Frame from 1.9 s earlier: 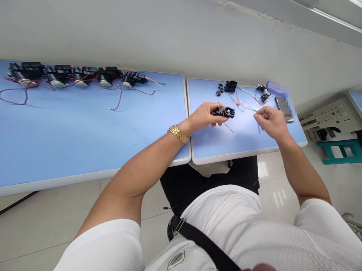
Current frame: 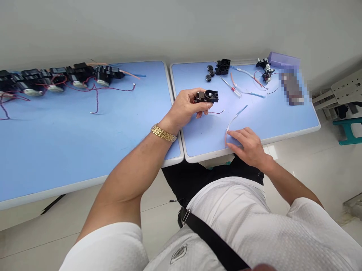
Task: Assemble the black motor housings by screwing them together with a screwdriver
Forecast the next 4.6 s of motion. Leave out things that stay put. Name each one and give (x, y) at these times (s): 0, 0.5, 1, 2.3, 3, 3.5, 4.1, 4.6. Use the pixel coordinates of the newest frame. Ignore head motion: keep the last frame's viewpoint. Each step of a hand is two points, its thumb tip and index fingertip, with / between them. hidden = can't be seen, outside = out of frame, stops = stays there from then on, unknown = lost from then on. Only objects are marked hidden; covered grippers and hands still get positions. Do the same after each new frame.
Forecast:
black motor housing with wires: (207, 96) (207, 97) (207, 97) (214, 108) (216, 118) (218, 126) stops
small round black roller: (208, 78) (208, 78) (208, 78) (240, 121) (236, 123) (234, 123) stops
left hand: (212, 107)/(211, 103) (214, 109)/(210, 103) (214, 109)/(212, 102) (216, 119)/(219, 112) (216, 128)/(221, 123) (214, 132)/(226, 129) (214, 134)/(224, 133) (213, 133)/(222, 131)
right hand: (228, 142)/(224, 134) (225, 138)/(225, 131) (230, 116)/(228, 117) (242, 122)/(238, 123) (239, 125)/(235, 122) (234, 126)/(236, 124) (230, 127)/(233, 117) (228, 139)/(232, 138)

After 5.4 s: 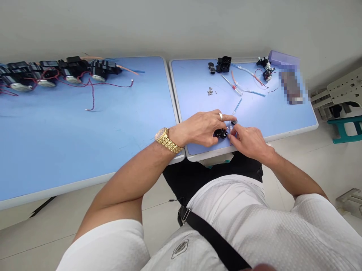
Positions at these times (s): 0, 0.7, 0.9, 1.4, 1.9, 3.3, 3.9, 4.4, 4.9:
right hand: (231, 135)/(233, 136) (230, 130)/(232, 130) (228, 130)/(232, 132) (236, 128)/(235, 129) (239, 126)/(238, 128) (243, 123)/(241, 123) (241, 126)/(238, 118) (238, 126)/(233, 116) (239, 125)/(236, 120)

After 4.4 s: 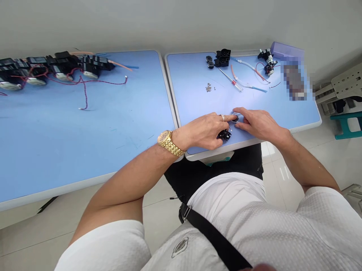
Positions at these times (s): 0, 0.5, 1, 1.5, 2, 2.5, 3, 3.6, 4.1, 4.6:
black motor housing with wires: (224, 135) (224, 135) (223, 134) (223, 133) (221, 121) (222, 120) (223, 124) (224, 125) (222, 119) (222, 121)
flexible tube with blue and orange ends: (235, 119) (237, 119) (237, 119) (236, 118) (234, 116) (229, 111) (233, 116) (234, 115) (234, 117) (234, 123)
small round black roller: (235, 118) (237, 118) (238, 119) (237, 117) (235, 116) (231, 112) (232, 115) (234, 115) (232, 115) hidden
left hand: (219, 137)/(225, 136) (217, 137)/(225, 137) (217, 137)/(226, 136) (217, 136)/(226, 136) (218, 128)/(228, 124) (224, 130)/(235, 120) (219, 131)/(234, 123) (219, 133)/(234, 125) (224, 131)/(232, 122) (223, 131)/(231, 125)
right hand: (238, 124)/(233, 113) (239, 123)/(237, 117) (239, 121)/(238, 117) (239, 121)/(236, 116) (238, 120)/(235, 115) (235, 116)/(231, 111) (236, 118)/(236, 118) (237, 114)/(241, 118) (234, 120)/(239, 121) (232, 126)/(239, 126)

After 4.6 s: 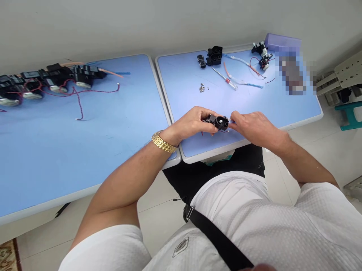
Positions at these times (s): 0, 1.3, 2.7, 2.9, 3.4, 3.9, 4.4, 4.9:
black motor housing with wires: (217, 121) (214, 116) (214, 117) (215, 117) (217, 119) (216, 119) (216, 119) (213, 114)
flexible tube with blue and orange ends: (230, 122) (230, 121) (221, 119) (222, 119) (224, 119) (224, 121) (225, 120) (227, 118)
small round black roller: hidden (231, 121) (221, 119) (222, 118) (224, 119) (224, 121) (223, 121) hidden
left hand: (218, 132)/(226, 125) (217, 127)/(223, 119) (215, 124)/(226, 115) (215, 123)/(226, 115) (227, 128)/(229, 117) (230, 125)/(229, 119) (228, 126)/(228, 120) (225, 117)/(225, 114)
right hand: (228, 126)/(235, 125) (236, 126)/(245, 127) (228, 123)/(238, 125) (229, 121)/(239, 124) (232, 123)/(242, 127) (230, 125)/(245, 128) (230, 124)/(241, 125) (229, 121)/(235, 123)

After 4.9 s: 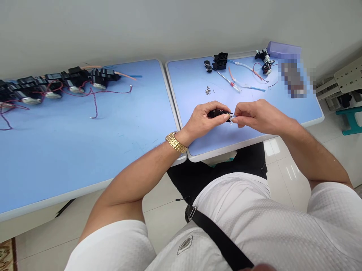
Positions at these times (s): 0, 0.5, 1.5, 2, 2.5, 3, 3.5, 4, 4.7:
right hand: (233, 121)/(240, 123) (228, 121)/(235, 125) (231, 120)/(237, 123) (231, 120)/(239, 122) (229, 122)/(237, 121) (227, 124)/(237, 124) stops

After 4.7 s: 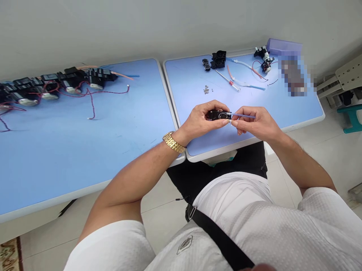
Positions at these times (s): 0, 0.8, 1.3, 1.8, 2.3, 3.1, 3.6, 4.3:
right hand: (225, 125)/(234, 124) (228, 120)/(234, 125) (227, 119)/(235, 124) (227, 124)/(230, 121) (227, 121)/(231, 124) (229, 122)/(236, 129) (228, 122)/(232, 126) (232, 119)/(233, 125)

